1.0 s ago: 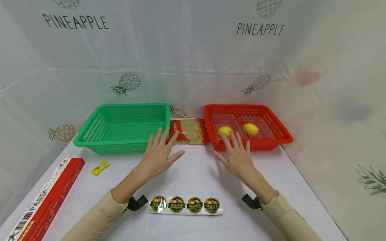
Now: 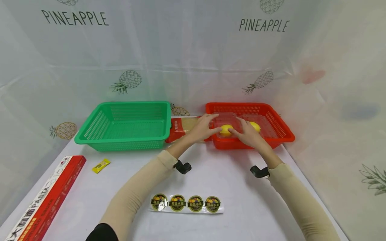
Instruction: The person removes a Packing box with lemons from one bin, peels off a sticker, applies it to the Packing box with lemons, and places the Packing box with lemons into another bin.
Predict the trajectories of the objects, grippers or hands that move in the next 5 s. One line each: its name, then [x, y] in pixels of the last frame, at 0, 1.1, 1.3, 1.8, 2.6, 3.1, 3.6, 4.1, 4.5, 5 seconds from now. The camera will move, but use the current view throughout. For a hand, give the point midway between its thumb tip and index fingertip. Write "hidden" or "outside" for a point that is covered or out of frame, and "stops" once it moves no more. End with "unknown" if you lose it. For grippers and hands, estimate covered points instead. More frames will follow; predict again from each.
clear plastic box with a lemon: [226, 125] [227, 123] [226, 123] [229, 123] [232, 123] [232, 120] [229, 116] [225, 116] [220, 120] [212, 129]
left hand: [222, 122] [233, 125] [232, 125] [231, 127] [230, 120] [231, 117] [226, 113] [217, 115] [210, 119] [196, 131]
right hand: [234, 124] [237, 124] [237, 124] [239, 125] [241, 123] [244, 118] [241, 114] [240, 111] [237, 110] [230, 116]

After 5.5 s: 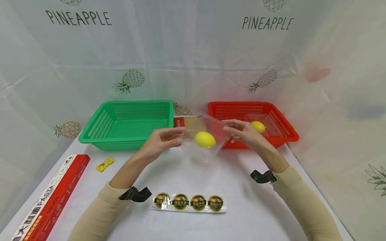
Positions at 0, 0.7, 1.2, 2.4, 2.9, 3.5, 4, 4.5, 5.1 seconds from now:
clear plastic box with a lemon: [204, 139] [193, 151] [190, 158] [190, 163] stops
left hand: [183, 136] [168, 141] [168, 149] [170, 155] [172, 157] [174, 159] [173, 164] [177, 183] [186, 207]
right hand: [225, 127] [216, 145] [212, 155] [210, 161] [210, 159] [212, 160] [221, 170] [212, 199] [208, 202]

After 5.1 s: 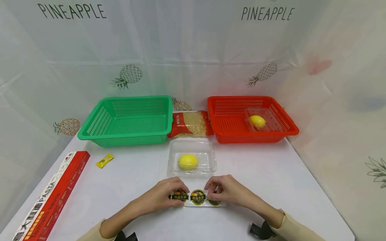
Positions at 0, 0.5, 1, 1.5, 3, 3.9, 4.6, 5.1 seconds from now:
round black and gold sticker: [198, 197] [197, 197] [197, 198] [197, 198] [200, 182] [195, 157] [192, 151] [192, 151]
left hand: [186, 202] [186, 201] [186, 203] [184, 202] [185, 201] [185, 158] [187, 153] [186, 153]
right hand: [208, 197] [205, 198] [204, 200] [205, 201] [207, 185] [203, 160] [198, 153] [198, 153]

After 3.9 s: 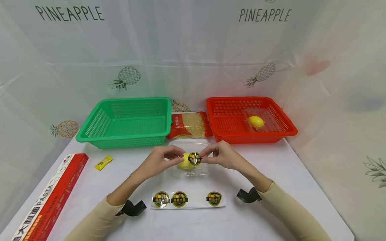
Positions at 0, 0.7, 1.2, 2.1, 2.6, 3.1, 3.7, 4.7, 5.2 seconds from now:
left hand: [184, 160] [186, 154] [185, 154] [186, 156] [186, 156] [186, 154] [187, 155] [181, 149] [175, 154]
right hand: [202, 162] [198, 154] [197, 154] [197, 154] [197, 153] [196, 154] [196, 156] [212, 160] [215, 155]

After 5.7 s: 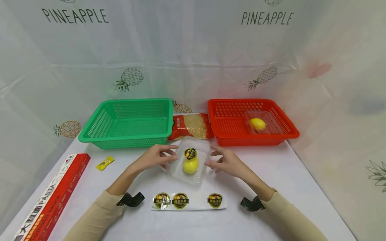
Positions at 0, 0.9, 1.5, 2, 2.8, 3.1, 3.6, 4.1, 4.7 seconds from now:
clear plastic box with a lemon: [190, 160] [194, 148] [182, 125] [162, 114] [152, 117] [151, 118] [151, 118] [151, 120] [152, 123]
round black and gold sticker: [190, 154] [192, 143] [180, 119] [161, 105] [150, 112] [150, 113] [149, 112] [149, 116] [151, 118]
left hand: [177, 155] [179, 144] [164, 118] [146, 105] [136, 111] [136, 112] [135, 112] [137, 118] [138, 120]
right hand: [209, 156] [209, 146] [197, 121] [177, 107] [162, 113] [162, 113] [159, 112] [158, 116] [158, 118]

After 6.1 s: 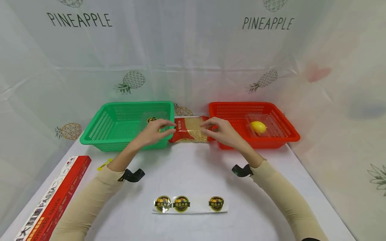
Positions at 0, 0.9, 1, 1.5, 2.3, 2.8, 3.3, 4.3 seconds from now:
clear plastic box with a lemon: [264, 126] [264, 126] [264, 126] [264, 126] [259, 125] [255, 125] [253, 124] [248, 118]
left hand: [175, 129] [234, 132] [239, 131] [246, 127] [255, 128] [250, 130] [250, 127] [242, 115]
right hand: [202, 131] [263, 124] [267, 124] [272, 124] [271, 123] [267, 125] [265, 123] [263, 116]

